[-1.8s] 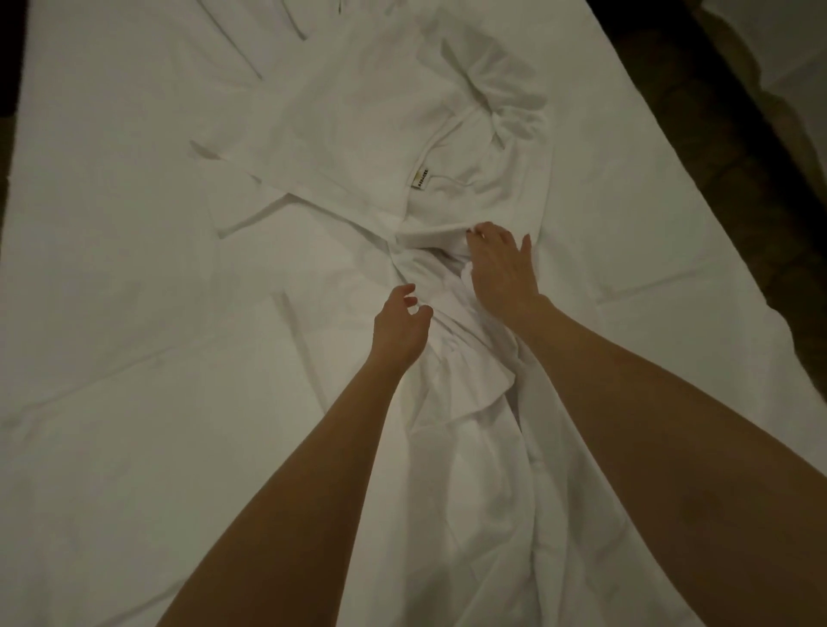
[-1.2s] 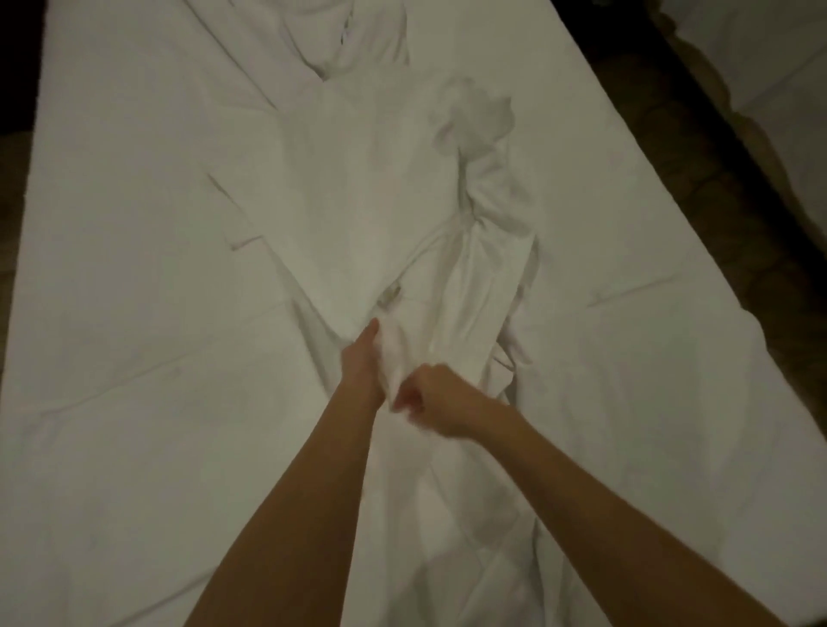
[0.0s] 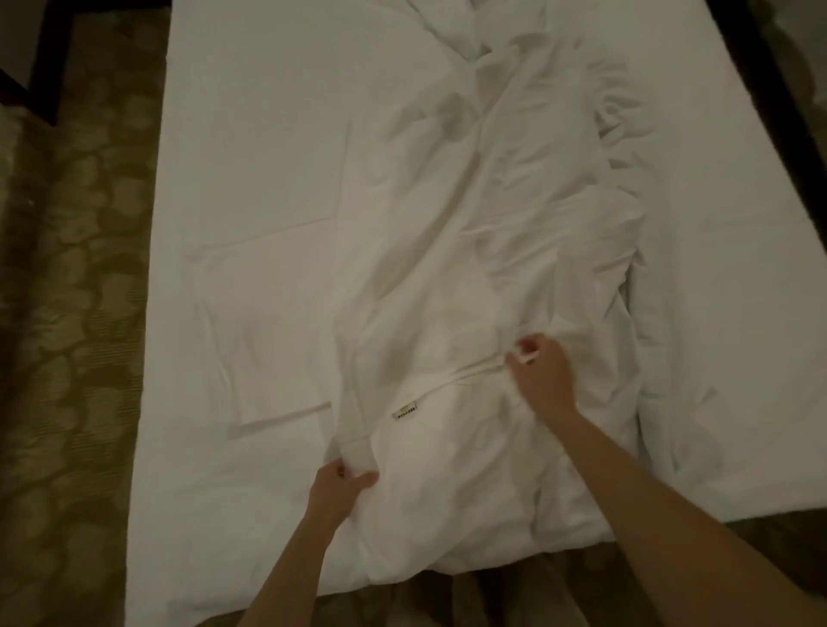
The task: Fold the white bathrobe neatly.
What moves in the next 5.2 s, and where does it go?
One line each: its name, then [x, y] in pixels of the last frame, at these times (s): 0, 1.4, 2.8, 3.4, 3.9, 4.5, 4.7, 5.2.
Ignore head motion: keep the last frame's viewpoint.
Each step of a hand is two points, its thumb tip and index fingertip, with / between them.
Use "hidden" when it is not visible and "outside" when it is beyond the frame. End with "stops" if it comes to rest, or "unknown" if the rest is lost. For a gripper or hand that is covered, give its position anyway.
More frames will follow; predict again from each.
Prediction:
white pillowcase-like cloth: [472, 310] [579, 328] [498, 250] [481, 239] [483, 262] [426, 201] [430, 228] [461, 205]
left hand: [380, 475]/[366, 471] [734, 489]/[717, 440] [393, 177]/[388, 173] [406, 91]/[406, 119] [426, 150]/[422, 158] [316, 72]/[317, 78] [322, 106]/[321, 113] [383, 82]/[354, 59]
right hand: [506, 356]/[516, 349] [745, 423]/[741, 433] [468, 144]/[468, 132] [489, 181]/[498, 179] [466, 162]/[470, 165] [429, 23]/[429, 26] [418, 77]/[421, 78] [466, 49]/[461, 48]

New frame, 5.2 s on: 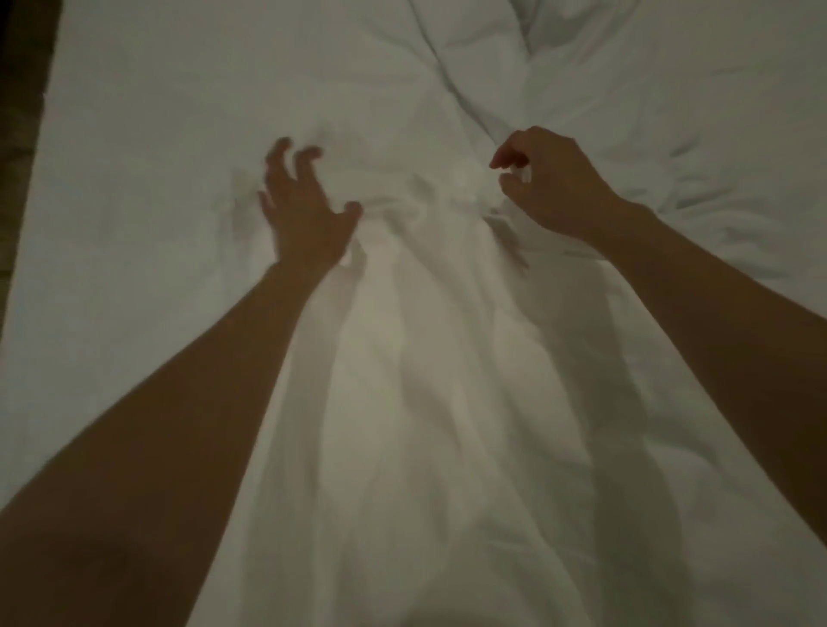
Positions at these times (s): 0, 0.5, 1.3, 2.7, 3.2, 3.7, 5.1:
white pillowcase-like cloth: [459, 433] [550, 490] [578, 513] [558, 414] [594, 425] [614, 562] [538, 605]
left hand: [358, 204]/[316, 156] [535, 281]/[547, 271] [567, 256]/[562, 261] [532, 207]/[520, 151] [624, 232]/[615, 174] [721, 297]/[702, 286] outside
right hand: [504, 170]/[496, 161] [603, 236]/[592, 214] [736, 181]/[774, 197] [638, 187]/[695, 126] [705, 132]/[699, 127] [796, 334]/[799, 319] outside

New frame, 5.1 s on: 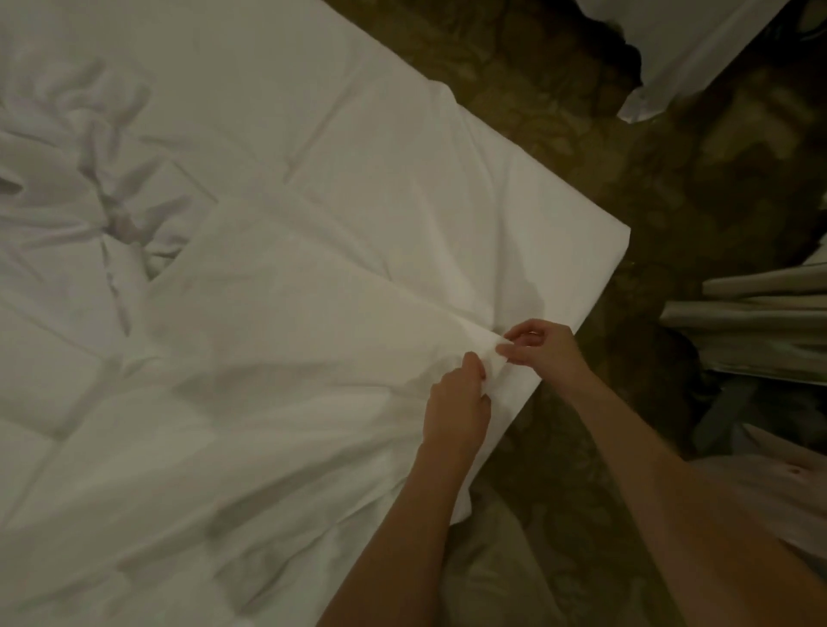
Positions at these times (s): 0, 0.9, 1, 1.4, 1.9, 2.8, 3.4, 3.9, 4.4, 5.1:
white pillowcase-like cloth: [252, 401] [245, 432] [249, 434] [255, 423] [246, 445] [219, 490] [245, 481] [249, 484] [237, 509] [198, 513]
left hand: [482, 378]/[479, 367] [433, 463]/[435, 456] [432, 462]/[433, 460] [388, 491]/[394, 487] [260, 593]/[269, 589] outside outside outside outside/[24, 623] outside
right hand: [496, 352]/[505, 342] [490, 364]/[494, 360] [504, 353]/[510, 349] [467, 371]/[461, 360] [253, 549]/[236, 542] outside/[189, 617] outside outside [140, 491]/[134, 480] [82, 482]/[73, 467]

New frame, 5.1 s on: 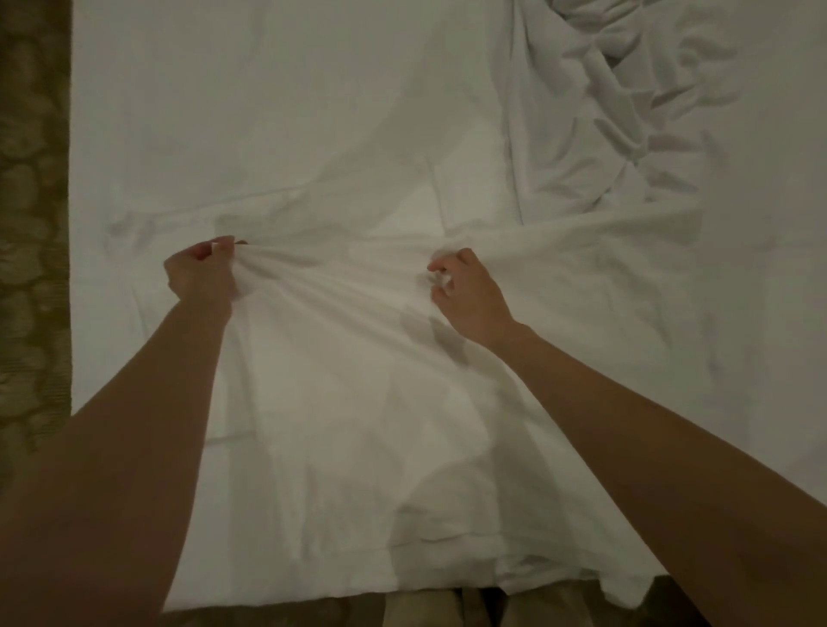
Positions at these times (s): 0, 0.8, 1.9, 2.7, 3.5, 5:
white pillowcase-like cloth: [472, 388] [504, 369] [431, 395] [489, 410] [569, 401] [596, 403]
left hand: [226, 235]/[224, 238] [267, 356]/[265, 370] [252, 516]/[245, 497] [426, 510]/[429, 467] [695, 531]/[682, 502] [628, 239]/[616, 189]
right hand: [437, 287]/[431, 269] [375, 320]/[369, 302] [188, 377]/[225, 339] [291, 300]/[302, 291] [656, 328]/[654, 327] [673, 489]/[666, 483]

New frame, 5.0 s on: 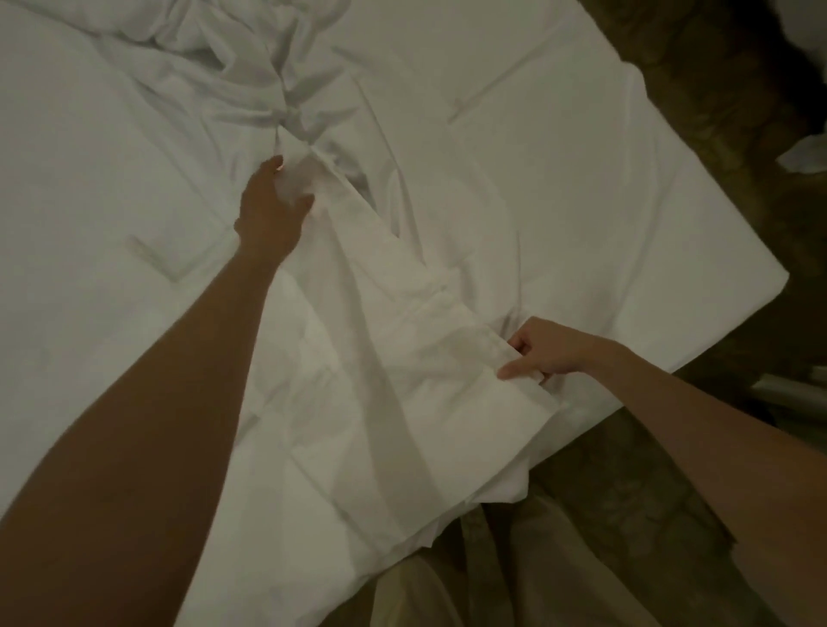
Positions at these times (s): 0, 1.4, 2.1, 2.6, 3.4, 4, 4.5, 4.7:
white pillowcase-like cloth: [381, 349] [78, 432] [117, 432] [98, 435] [124, 418] [132, 412] [128, 415] [109, 426]
left hand: [311, 195]/[275, 160] outside [90, 525]/[91, 515] outside [72, 563]/[70, 564] [90, 443]/[77, 420] [10, 529]/[22, 537] outside/[11, 543]
right hand: [496, 377]/[500, 371] [68, 365]/[66, 347] [140, 359]/[163, 337] [147, 381]/[196, 342] [131, 285]/[147, 251] [152, 362]/[146, 328] [210, 336]/[246, 304] [187, 352]/[229, 333]

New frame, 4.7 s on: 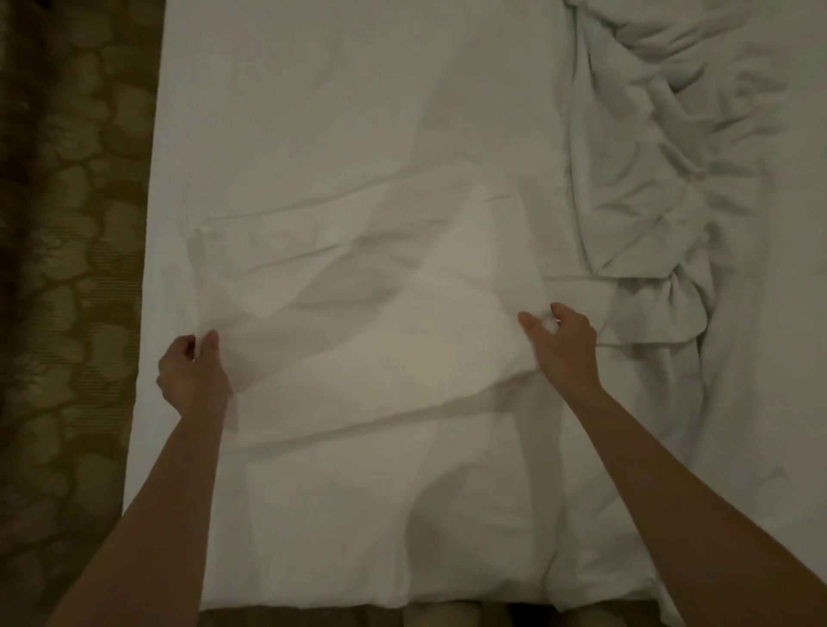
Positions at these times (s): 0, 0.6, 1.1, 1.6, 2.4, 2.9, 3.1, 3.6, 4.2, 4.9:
white pillowcase-like cloth: [665, 414] [665, 414] [665, 414] [665, 414] [665, 414] [699, 447] [710, 466] [725, 536] [673, 495] [781, 531]
left hand: [206, 331]/[207, 346] [180, 322]/[190, 334] [202, 368]/[209, 389] [340, 302]/[320, 264] [554, 408]/[528, 366] [672, 529]/[632, 507] [683, 516]/[676, 525] [632, 525]/[628, 525] [503, 571]/[456, 531] [820, 582]/[794, 579]
right hand: [514, 307]/[534, 311] [524, 322]/[542, 316] [516, 327]/[529, 334] [386, 310]/[385, 270] [649, 368]/[649, 319] [742, 472]/[779, 452] [761, 486]/[745, 483] [805, 515]/[774, 498] [820, 557]/[804, 548] outside/[825, 559]

